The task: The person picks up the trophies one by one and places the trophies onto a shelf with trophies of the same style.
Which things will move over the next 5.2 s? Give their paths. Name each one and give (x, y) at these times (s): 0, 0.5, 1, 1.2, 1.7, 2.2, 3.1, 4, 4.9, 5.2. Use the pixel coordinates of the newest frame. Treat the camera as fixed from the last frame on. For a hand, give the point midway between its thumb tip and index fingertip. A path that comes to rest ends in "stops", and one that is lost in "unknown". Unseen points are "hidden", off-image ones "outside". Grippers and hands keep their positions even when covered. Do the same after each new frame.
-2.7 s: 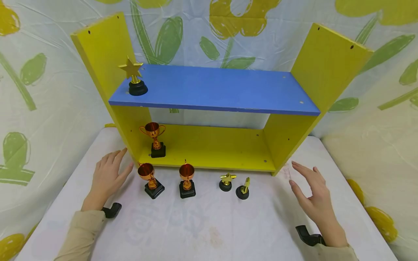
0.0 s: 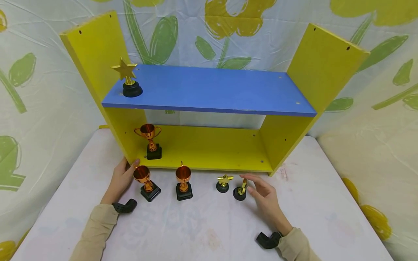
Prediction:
gold star trophy with black base: (242, 190) (242, 190) (243, 191) (243, 191) (244, 192) (244, 192) (243, 192) (245, 190) (247, 184) (247, 182)

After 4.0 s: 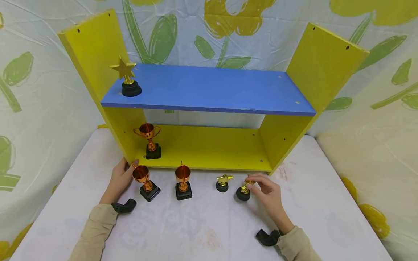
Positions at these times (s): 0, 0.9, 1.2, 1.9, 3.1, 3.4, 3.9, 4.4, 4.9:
gold star trophy with black base: (245, 189) (247, 184) (247, 182) (247, 177) (248, 169) (248, 167) (247, 164) (247, 162) (247, 160)
right hand: (255, 183) (256, 178) (256, 176) (258, 170) (259, 161) (258, 159) (257, 155) (257, 153) (258, 151)

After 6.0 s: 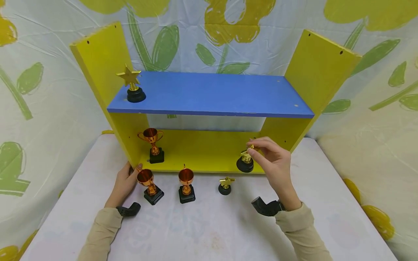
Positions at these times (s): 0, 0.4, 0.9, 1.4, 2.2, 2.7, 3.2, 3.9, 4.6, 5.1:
gold star trophy with black base: (247, 157) (245, 155) (241, 153) (237, 149) (231, 143) (227, 139) (225, 134) (222, 122) (217, 110) (213, 99)
right hand: (256, 148) (254, 145) (250, 143) (246, 138) (239, 132) (235, 128) (232, 121) (228, 108) (223, 94) (218, 81)

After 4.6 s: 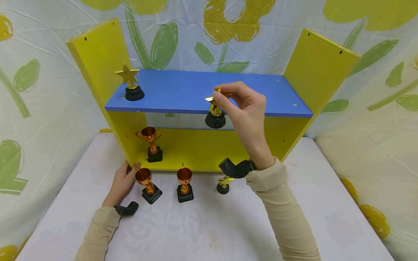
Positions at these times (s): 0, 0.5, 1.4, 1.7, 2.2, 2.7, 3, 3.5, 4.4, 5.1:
gold star trophy with black base: (216, 109) (212, 98) (209, 87) stops
right hand: (222, 93) (218, 80) (215, 68) (216, 69) (216, 70) (216, 70) (217, 70) (230, 61) (245, 80) (247, 99)

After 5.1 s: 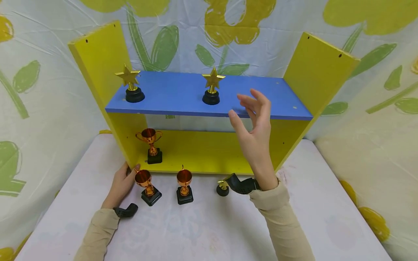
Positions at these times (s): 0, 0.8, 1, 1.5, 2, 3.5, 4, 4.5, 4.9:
right hand: (247, 101) (253, 130) (253, 136) (252, 149) (246, 161) (237, 177) (235, 179) (232, 181) (231, 182)

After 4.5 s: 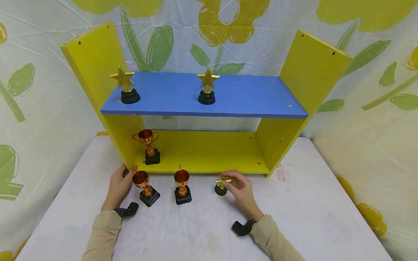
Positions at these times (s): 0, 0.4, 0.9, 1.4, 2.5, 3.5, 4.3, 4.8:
gold star trophy with black base: (222, 186) (221, 186) (222, 186) (222, 186) (223, 184) (225, 182) (229, 180) (231, 178)
right hand: (230, 180) (229, 181) (229, 181) (230, 180) (231, 178) (232, 176) (236, 173) (238, 171)

